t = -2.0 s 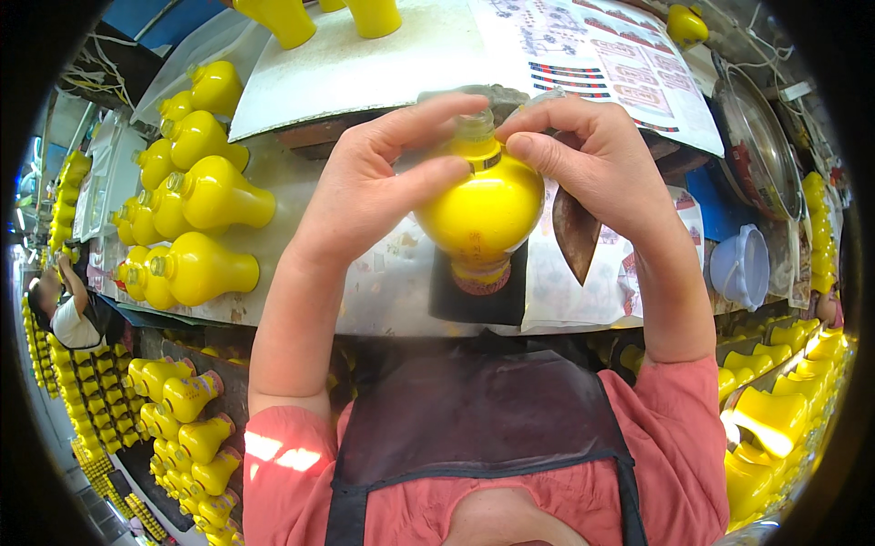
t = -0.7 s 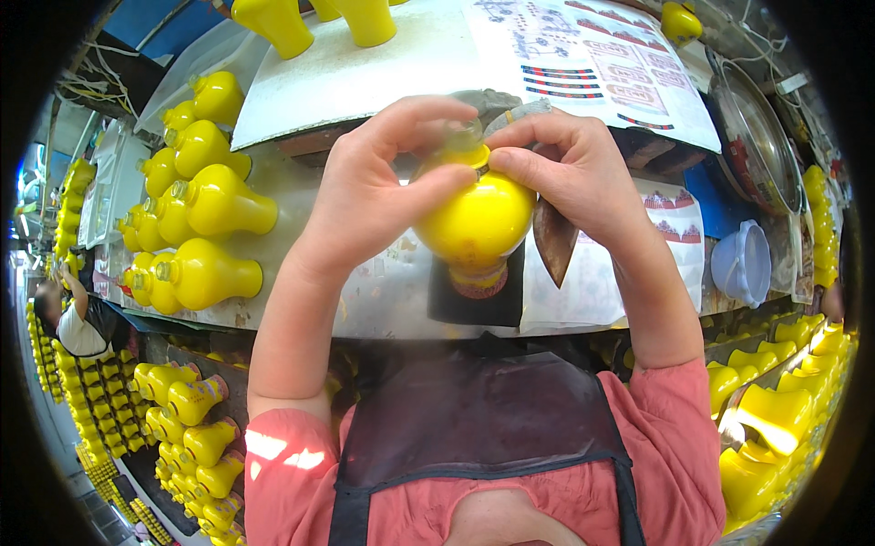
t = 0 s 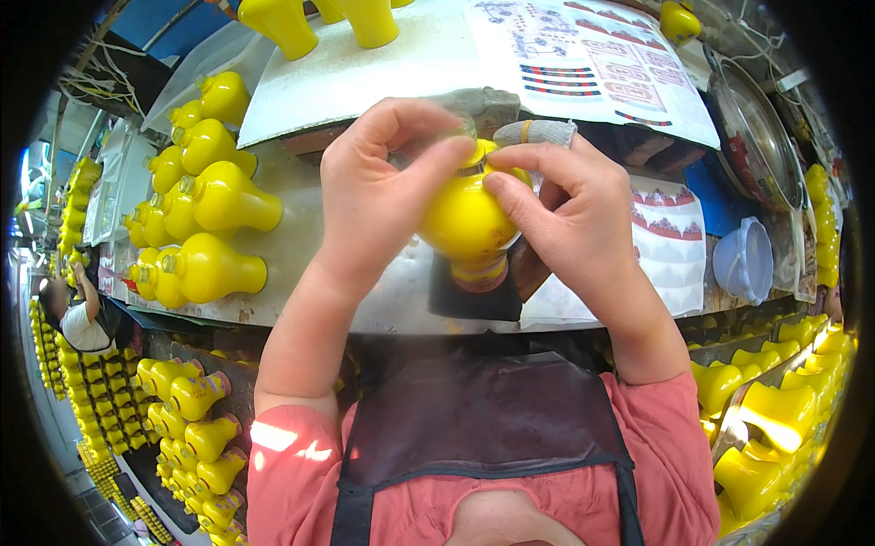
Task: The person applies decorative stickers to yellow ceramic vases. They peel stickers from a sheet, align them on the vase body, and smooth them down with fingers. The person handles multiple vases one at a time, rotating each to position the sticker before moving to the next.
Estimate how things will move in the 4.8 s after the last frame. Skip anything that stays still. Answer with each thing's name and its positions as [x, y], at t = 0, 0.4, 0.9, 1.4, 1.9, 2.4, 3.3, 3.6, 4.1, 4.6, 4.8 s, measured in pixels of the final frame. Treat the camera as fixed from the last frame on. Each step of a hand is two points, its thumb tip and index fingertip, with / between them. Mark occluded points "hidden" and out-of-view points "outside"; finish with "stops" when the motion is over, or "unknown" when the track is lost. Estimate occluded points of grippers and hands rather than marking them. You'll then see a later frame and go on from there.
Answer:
yellow vase with decals: [473, 216] [466, 221] [467, 221] [471, 219] [471, 212] [471, 212] [470, 213] [462, 205] [435, 208] [440, 209] [444, 209]
brown pointed scraper: [533, 262] [523, 271] [526, 270] [554, 256] [544, 227] [542, 230] [545, 238] [561, 244] [515, 294] stops
left hand: [457, 148]/[448, 126] [449, 180]/[456, 133] [452, 183]/[457, 134] [451, 184]/[458, 136] [453, 171]/[453, 119] [450, 170]/[450, 119] [451, 169]/[455, 121] [438, 167]/[437, 117] [403, 170]/[395, 125] [417, 172]/[399, 132] [429, 167]/[405, 133]
right hand: [499, 181]/[502, 163] [492, 182]/[496, 176] [499, 178]/[502, 170] [507, 157]/[501, 142] [495, 148]/[500, 140] [487, 143]/[497, 140] [493, 148]/[498, 138] [481, 188]/[471, 129] [438, 241]/[456, 141] stops

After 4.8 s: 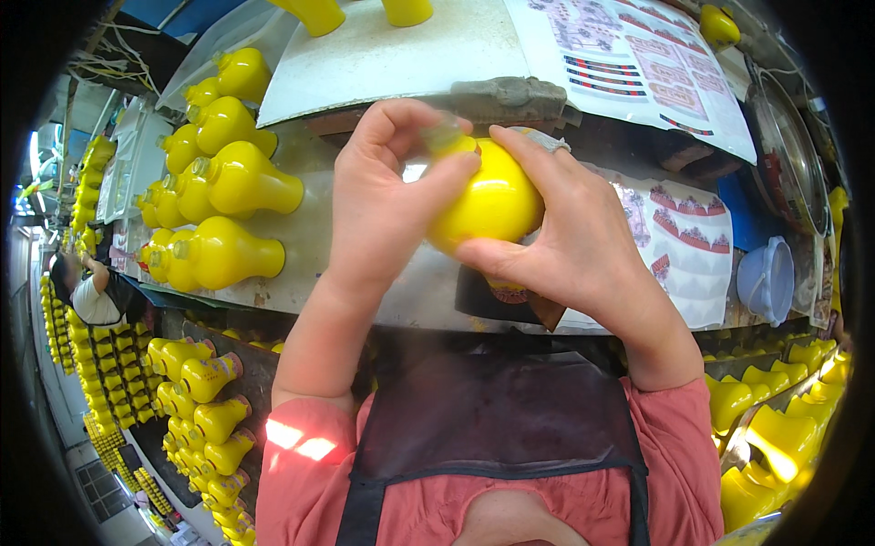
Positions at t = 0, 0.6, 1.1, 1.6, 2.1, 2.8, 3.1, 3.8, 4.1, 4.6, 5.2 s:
yellow vase with decals: [484, 207] [486, 205] [493, 208] [499, 211] [506, 230] [502, 226] [503, 223] [502, 225] [504, 225] [506, 220] [501, 218]
brown pointed scraper: [547, 307] [548, 307] [548, 311] [556, 313] [607, 257] [598, 250] [598, 251] [597, 249] [588, 253] [584, 255] [578, 255]
left hand: [470, 160]/[445, 121] [456, 162]/[448, 115] [473, 162]/[454, 122] [474, 131]/[475, 130] [482, 175]/[488, 141] [482, 182]/[480, 129] [482, 180]/[478, 127] [475, 177]/[483, 126] [482, 181]/[480, 128] [489, 172]/[475, 123] [480, 170]/[469, 120]
right hand: [477, 243]/[505, 136] [480, 242]/[508, 135] [485, 249]/[514, 139] [501, 242]/[525, 140] [528, 179]/[524, 157] [517, 166]/[510, 146] [520, 168]/[515, 141] [525, 163]/[522, 150] [524, 161]/[515, 146] [530, 151]/[512, 140] [517, 149]/[500, 138]

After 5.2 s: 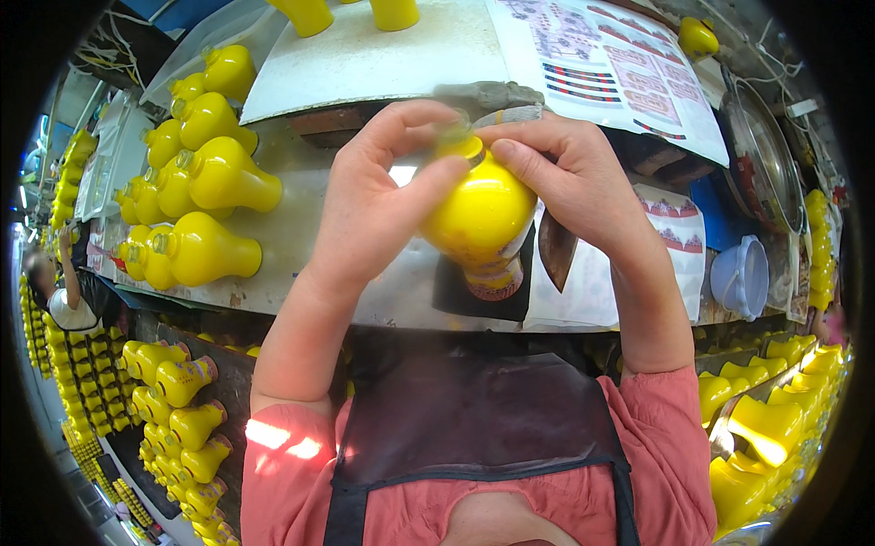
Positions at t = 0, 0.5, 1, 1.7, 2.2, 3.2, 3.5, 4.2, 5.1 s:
yellow vase with decals: [480, 213] [484, 216] [489, 231] [487, 229] [487, 230] [491, 237] [489, 246] [499, 232] [497, 235]
brown pointed scraper: [555, 248] [557, 250] [564, 264] [562, 272] [560, 286] [555, 321] [548, 335] [573, 290] [578, 282]
left hand: [461, 166]/[453, 119] [473, 155]/[455, 123] [479, 153]/[474, 149] [472, 179]/[472, 129] [467, 179]/[474, 125] [496, 171]/[487, 149] [497, 180]/[487, 150] [486, 176]/[495, 135] [494, 199]/[495, 130]
right hand: [497, 147]/[481, 138] [505, 148]/[489, 140] [498, 174]/[504, 158] [509, 171]/[504, 155] unknown

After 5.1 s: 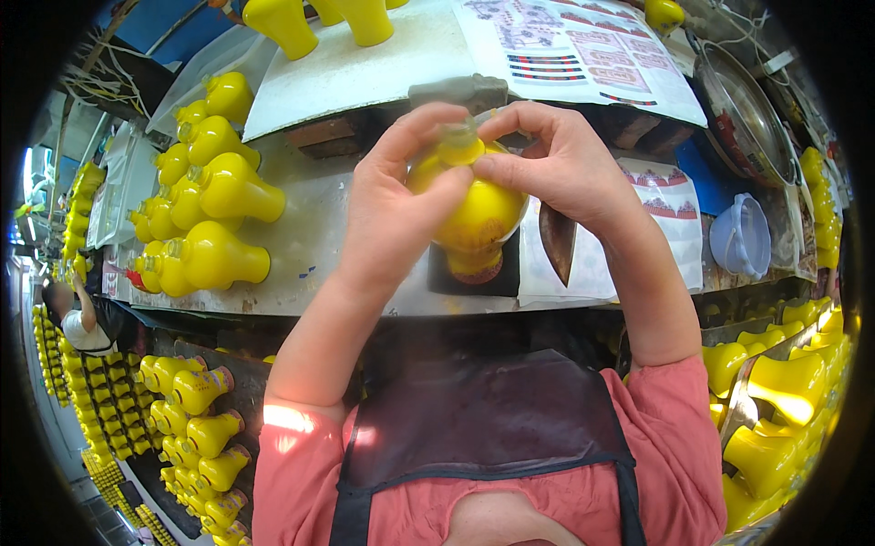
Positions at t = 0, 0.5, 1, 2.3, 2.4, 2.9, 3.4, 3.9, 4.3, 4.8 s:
left hand: [462, 171]/[456, 112] [462, 166]/[456, 110] [468, 122]/[467, 118] [449, 169]/[456, 112] [450, 170]/[457, 112] [458, 169]/[460, 115] [463, 145]/[462, 123] [465, 168]/[469, 106] [467, 169]/[469, 104] [465, 162]/[472, 101]
right hand: [481, 165]/[481, 140] [487, 152]/[478, 138] [493, 215]/[462, 193] [482, 153]/[484, 140] [482, 152]/[484, 140] [483, 147]/[484, 137] [507, 150]/[489, 146] [488, 158]/[490, 142] [493, 158]/[495, 140] [487, 160]/[502, 137]

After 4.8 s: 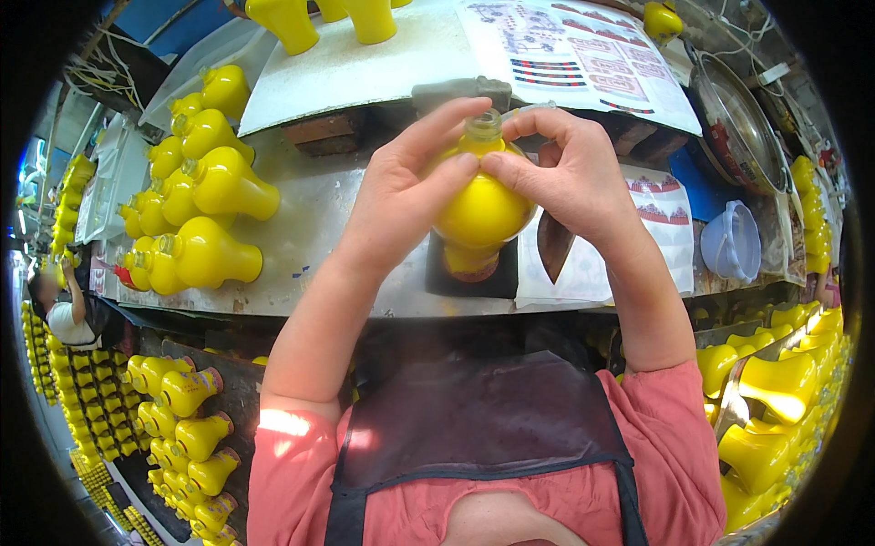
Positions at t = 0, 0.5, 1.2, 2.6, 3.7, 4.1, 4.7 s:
yellow vase with decals: [480, 205] [480, 198] [480, 207] [476, 217] [465, 262] [246, 456] [252, 518]
brown pointed scraper: [554, 243] [556, 241] [556, 271] [600, 277] [618, 228] [526, 165] [427, 171]
left hand: [473, 163]/[482, 102] [465, 148]/[482, 106] [496, 156]/[480, 145] [469, 172]/[456, 155] [442, 262]/[416, 267] [223, 452]/[229, 458] [233, 530]/[242, 536]
right hand: [494, 162]/[507, 140] [519, 150]/[512, 132] [540, 189]/[520, 160] [537, 158]/[510, 142] [513, 140]/[477, 152] [401, 86]/[403, 135] [324, 124]/[332, 170]

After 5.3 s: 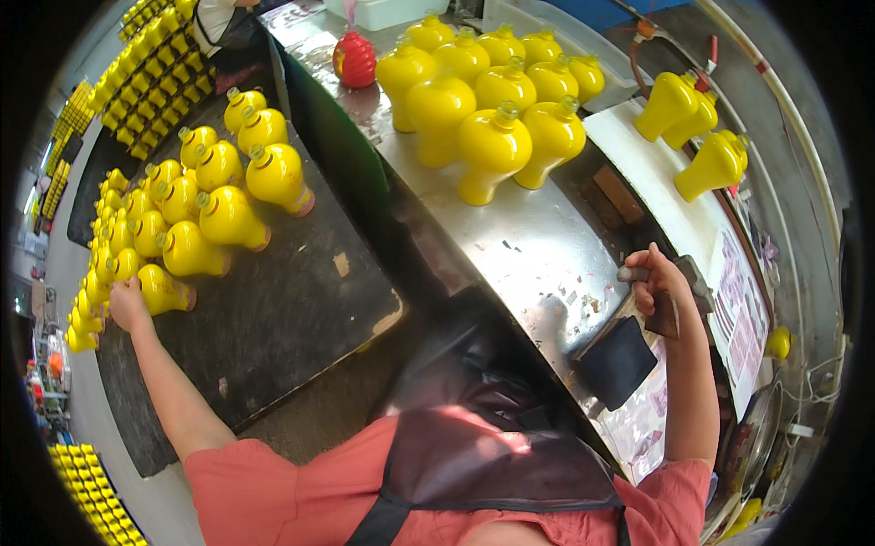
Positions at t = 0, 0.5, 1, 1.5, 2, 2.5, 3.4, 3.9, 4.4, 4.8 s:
plain yellow vase: [492, 152] [492, 152] [539, 178] [664, 323] [656, 319] [655, 321] [652, 310] [658, 310] [674, 319] [674, 319]
brown pointed scraper: [663, 314] [632, 373] [631, 427] [637, 399] [631, 389] [634, 392] [610, 457] [597, 484] [617, 483] [687, 505]
red patterned decal strip: hidden hidden [660, 439] [660, 439] [660, 439] [660, 439] [660, 439] [647, 444] [648, 440] [719, 477]
left hand: [131, 276]/[126, 287] [340, 137]/[336, 120] [547, 162]/[543, 142] [704, 276]/[689, 278] [656, 331]/[658, 292] [649, 339]/[654, 280] [638, 333]/[640, 285] [638, 337]/[644, 292] [643, 427]/[648, 427] [652, 393]/[662, 393]
right hand: [655, 240]/[631, 261] [617, 300]/[590, 324] [633, 365]/[616, 373] [658, 341]/[671, 319] [652, 348]/[685, 334] [660, 340]/[671, 324] [622, 424]/[627, 419] [626, 459]/[639, 456] [650, 446]/[647, 440] [718, 488]/[719, 483]

